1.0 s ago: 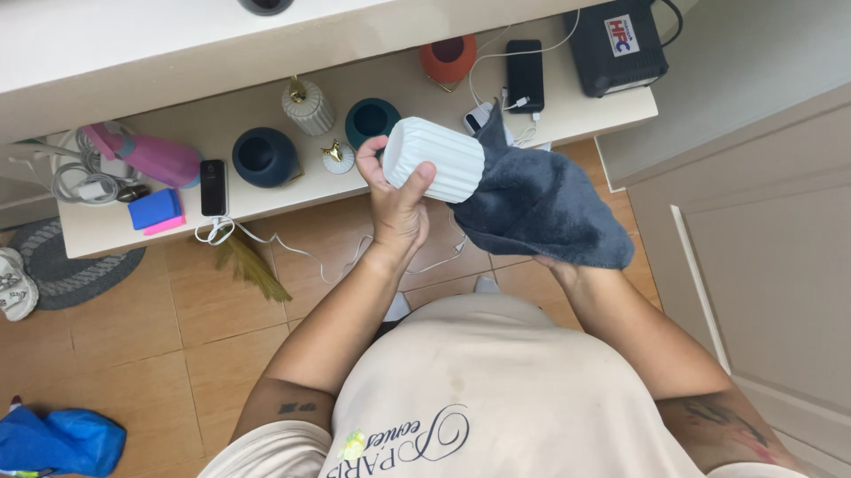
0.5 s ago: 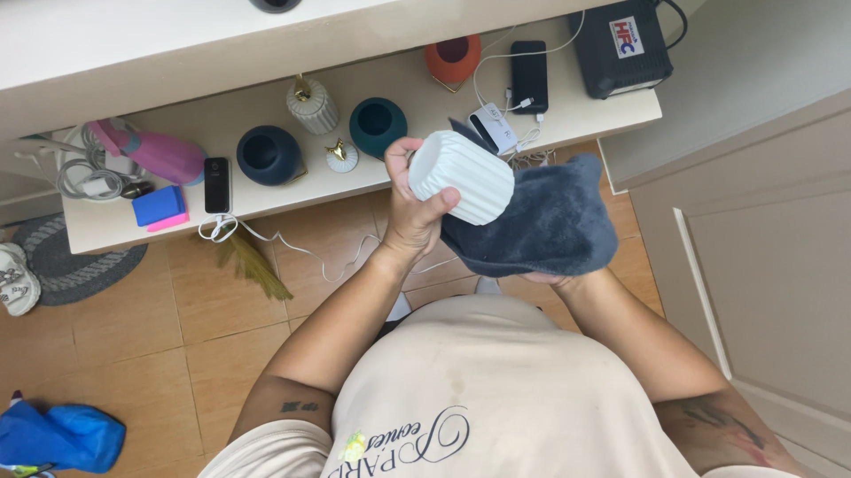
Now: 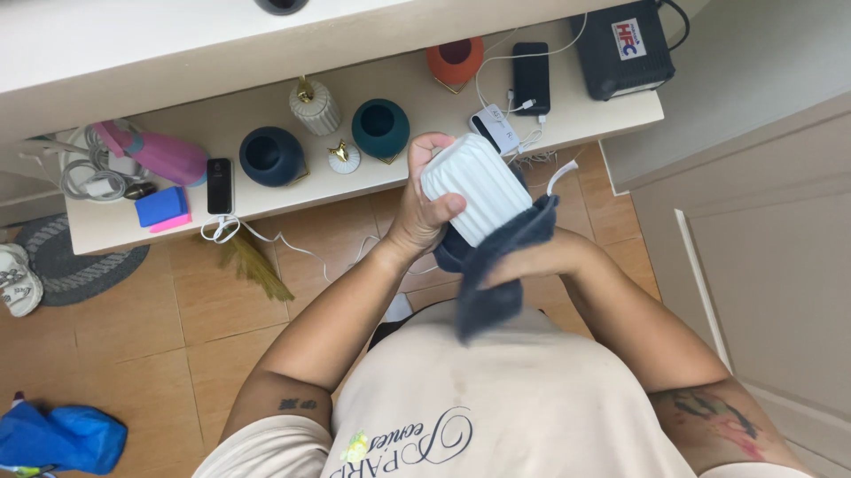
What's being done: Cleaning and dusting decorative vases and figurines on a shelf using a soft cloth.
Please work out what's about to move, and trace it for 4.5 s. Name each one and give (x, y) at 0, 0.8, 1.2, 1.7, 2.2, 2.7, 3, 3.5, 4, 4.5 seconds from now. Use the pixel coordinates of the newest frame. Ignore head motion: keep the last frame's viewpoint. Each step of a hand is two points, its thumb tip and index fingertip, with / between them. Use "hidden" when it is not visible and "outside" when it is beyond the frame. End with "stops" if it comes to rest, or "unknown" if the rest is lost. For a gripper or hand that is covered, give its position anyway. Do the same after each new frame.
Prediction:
white ribbed ceramic jar: (476, 189) (484, 241) (475, 193) (483, 205) (480, 179) (485, 222) (456, 192) (459, 190) (484, 185) (435, 183)
dark blue-grey cloth: (499, 263) (499, 161) (493, 193) (508, 187) (512, 206) (507, 174) (491, 168) (487, 227) (505, 222) (504, 221)
left hand: (464, 201)/(455, 141) (507, 244)/(471, 159) (477, 204)/(471, 154) (490, 233)/(488, 159) (480, 175)/(443, 137) (494, 202)/(490, 182) (450, 167)/(485, 177) (441, 171)/(435, 165) (464, 177)/(452, 169) (439, 186)/(419, 171)
right hand: (480, 279)/(462, 232) (500, 165)/(500, 147) (490, 197)/(483, 177) (507, 162)/(492, 161) (509, 171)/(488, 170) (506, 172)/(491, 169) (481, 199)/(489, 167) (473, 197)/(470, 180) (499, 191)/(500, 171) (513, 186)/(509, 186)

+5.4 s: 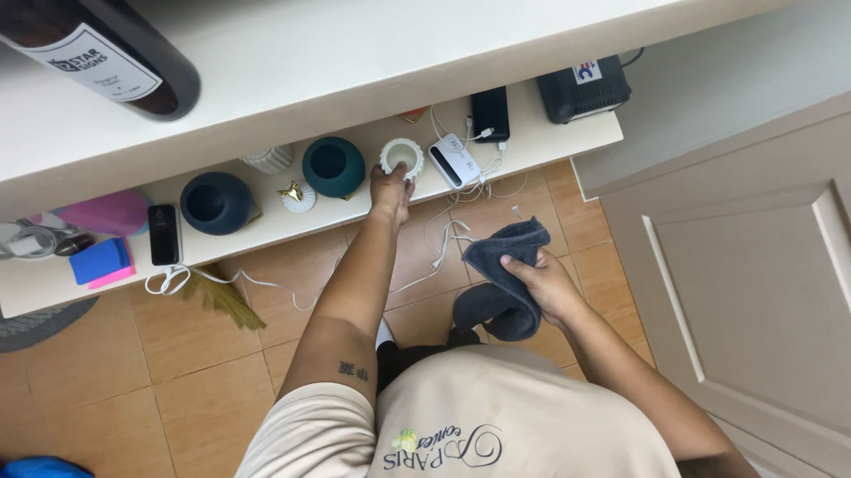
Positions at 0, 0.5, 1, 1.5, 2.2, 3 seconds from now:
white ribbed ceramic jar: (402, 161) (423, 161) stops
dark blue-grey cloth: (503, 276) (483, 274) (475, 284) (482, 269) (498, 269) (488, 269)
white lid with gold ornament: (298, 197) (298, 197) (318, 191) (400, 202) (428, 146) (429, 148)
left hand: (405, 164)/(391, 159) (349, 211)/(331, 212) (309, 188)/(306, 185) (393, 194)/(390, 188) (412, 137)/(412, 135) (415, 137)/(412, 135)
right hand: (505, 258)/(502, 255) (481, 259)/(477, 254) (475, 265)/(473, 260) (514, 233)/(489, 234) (526, 235)/(499, 239) (515, 239)/(492, 241)

